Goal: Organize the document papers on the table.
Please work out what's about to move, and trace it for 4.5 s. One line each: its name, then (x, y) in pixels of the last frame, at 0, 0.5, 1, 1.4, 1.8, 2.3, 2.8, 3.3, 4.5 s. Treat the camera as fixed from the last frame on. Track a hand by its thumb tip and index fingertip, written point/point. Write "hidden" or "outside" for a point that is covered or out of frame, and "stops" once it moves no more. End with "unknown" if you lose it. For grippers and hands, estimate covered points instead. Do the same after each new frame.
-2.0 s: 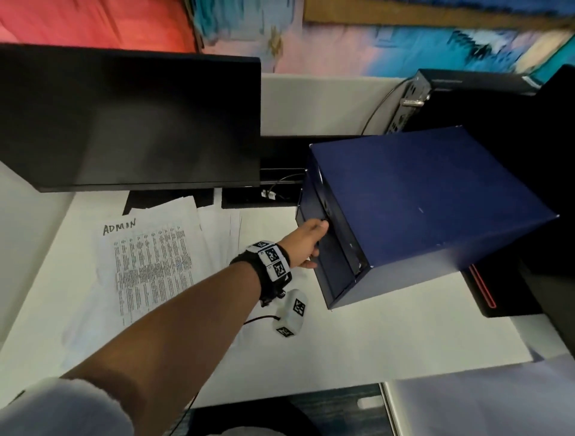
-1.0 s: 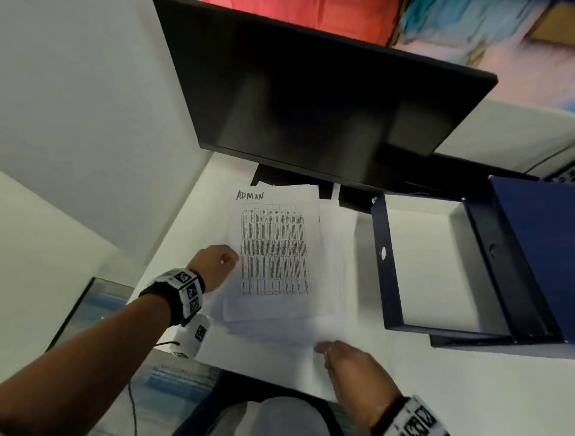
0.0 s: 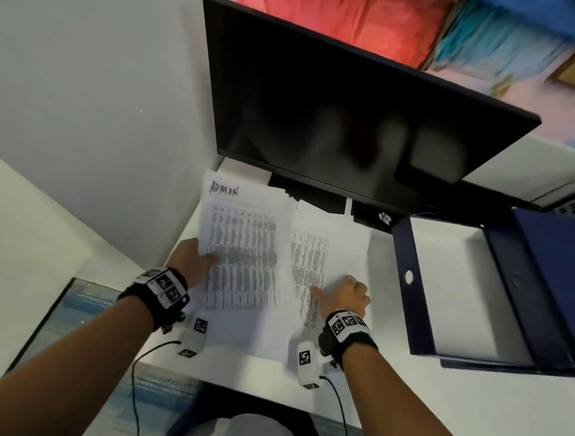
stack of printed papers: (244, 259) (236, 256) (231, 264) (261, 264) (247, 263) (227, 236) (217, 235) (241, 261) (271, 195)
left hand: (220, 253)/(215, 252) (210, 252)/(207, 247) (206, 261)/(200, 256) (210, 255)/(216, 264) (218, 266)/(210, 266) (188, 239)/(184, 238) (180, 239)/(177, 238) (207, 267)/(205, 264) (214, 207)/(212, 202)
right hand: (312, 287)/(347, 280) (307, 281)/(339, 270) (366, 203)/(383, 194) (309, 258)/(323, 242) (299, 273)/(310, 264) (295, 278)/(311, 266) (312, 280)/(334, 270) (387, 202)/(386, 197) (310, 205)/(321, 187)

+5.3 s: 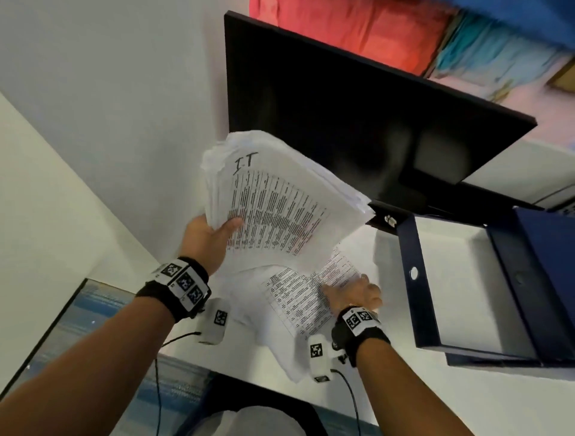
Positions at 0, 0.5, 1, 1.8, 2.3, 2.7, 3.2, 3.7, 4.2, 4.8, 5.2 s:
stack of printed papers: (277, 211) (229, 210) (233, 223) (279, 253) (253, 260) (243, 239) (245, 256) (270, 282) (269, 273) (271, 215) (273, 208)
left hand: (240, 217)/(235, 219) (204, 219)/(192, 236) (205, 230)/(191, 244) (228, 269)/(230, 274) (228, 264)/(225, 257) (214, 251)/(211, 241) (216, 265)/(215, 253) (234, 268)/(229, 258) (238, 258)/(221, 258) (224, 238)/(219, 217) (242, 227)/(209, 191)
right hand: (320, 286)/(360, 281) (310, 283)/(360, 271) (320, 285)/(354, 276) (321, 246)/(331, 239) (321, 265)/(334, 258) (317, 283)/(352, 277) (351, 252)/(360, 239) (363, 200)/(372, 184) (307, 263)/(323, 247) (311, 230)/(323, 218) (311, 221)/(328, 195)

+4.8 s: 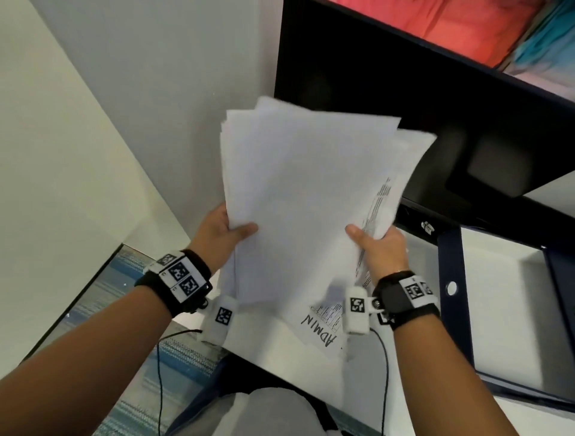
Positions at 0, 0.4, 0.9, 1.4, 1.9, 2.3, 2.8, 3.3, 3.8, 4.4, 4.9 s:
stack of printed papers: (305, 207) (309, 201) (315, 214) (290, 174) (269, 227) (274, 255) (273, 283) (291, 270) (274, 243) (267, 229) (276, 259)
left hand: (257, 225)/(253, 203) (276, 216)/(247, 176) (283, 231)/(272, 201) (259, 183)/(250, 174) (243, 218)/(236, 210) (249, 244)/(239, 240) (255, 258)/(240, 251) (247, 229)/(245, 250) (234, 236)/(229, 221) (229, 223)/(223, 213) (241, 246)/(234, 234)
right hand: (345, 228)/(359, 216) (348, 219)/(370, 193) (341, 222)/(364, 200) (354, 277)/(407, 284) (337, 271)/(367, 260) (377, 260)/(385, 257) (408, 205)/(422, 184) (342, 268)/(342, 256) (355, 274)/(393, 274) (331, 275)/(349, 278) (410, 220)/(427, 225)

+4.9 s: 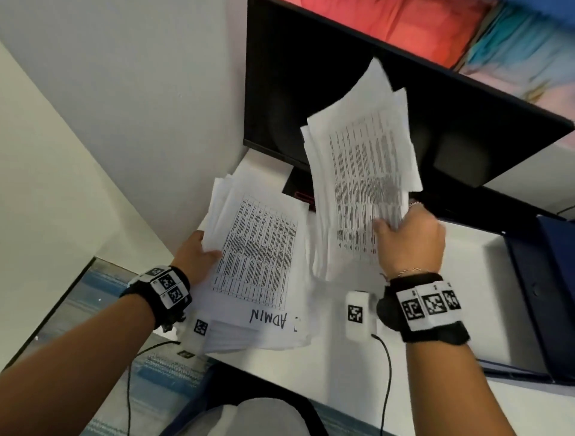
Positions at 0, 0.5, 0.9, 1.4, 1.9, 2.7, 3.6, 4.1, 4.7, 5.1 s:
stack of printed papers: (256, 261) (280, 263) (278, 256) (297, 167) (296, 209) (299, 205) (301, 212) (301, 207) (304, 221) (309, 205)
left hand: (220, 250)/(212, 238) (223, 228)/(236, 251) (247, 253)/(240, 240) (248, 191)/(232, 169) (241, 155)/(212, 122) (267, 163)/(259, 148) (259, 135)/(266, 134) (247, 122)/(257, 120) (272, 201)/(269, 182) (262, 165)/(263, 171)
right hand: (382, 214)/(397, 218) (313, 265)/(336, 252) (303, 270)/(335, 257) (326, 210)/(343, 192) (361, 176)/(388, 149) (350, 194)/(367, 185) (366, 186)/(368, 183) (341, 197)/(376, 170) (358, 203)/(376, 196) (361, 203)/(375, 182)

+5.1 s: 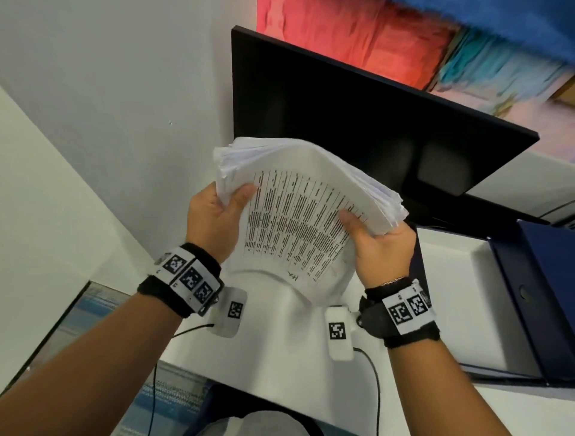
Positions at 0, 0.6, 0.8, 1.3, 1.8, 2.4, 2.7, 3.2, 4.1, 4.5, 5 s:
stack of printed papers: (296, 220) (298, 231) (300, 230) (302, 228) (301, 226) (302, 227) (305, 220) (301, 226) (309, 229) (312, 202) (302, 222)
left hand: (250, 184)/(252, 190) (256, 177)/(239, 157) (254, 161)/(258, 154) (259, 146)/(265, 150) (265, 153)/(270, 136) (273, 173)/(274, 162) (279, 169)/(265, 151) (250, 164)/(255, 166) (291, 200)/(274, 175) (282, 178)/(275, 159) (264, 182)/(255, 175)
right hand: (345, 216)/(358, 196) (353, 209)/(378, 192) (372, 204)/(365, 203) (371, 206)/(384, 196) (350, 218)/(366, 203) (363, 209)/(370, 192) (369, 199)/(371, 185) (347, 221)/(370, 209) (352, 203)/(367, 201) (361, 198)/(380, 178) (343, 219)/(355, 203)

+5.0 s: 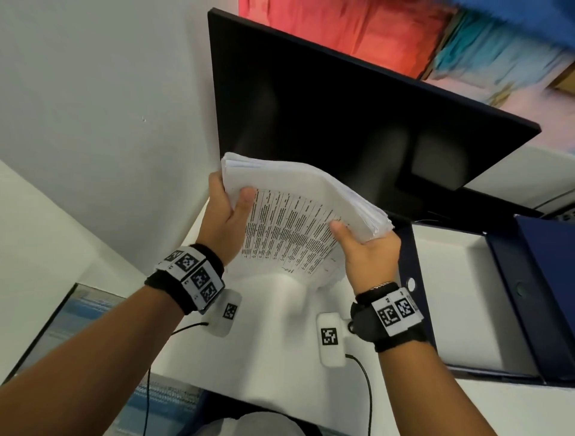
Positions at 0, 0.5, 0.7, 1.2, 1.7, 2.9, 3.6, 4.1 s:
stack of printed papers: (292, 225) (293, 227) (296, 224) (299, 228) (275, 222) (276, 253) (274, 248) (273, 249)
left hand: (250, 183)/(240, 175) (248, 150)/(247, 152) (249, 147)/(250, 151) (291, 195)/(287, 153) (201, 200)/(204, 184) (223, 248)/(231, 224) (192, 209)/(198, 207) (200, 205)/(204, 207)
right hand: (335, 221)/(349, 203) (373, 200)/(369, 194) (382, 209)/(380, 196) (320, 187)/(318, 185) (337, 225)/(383, 209) (332, 260)/(353, 243) (353, 234)/(359, 226) (346, 237)/(348, 230)

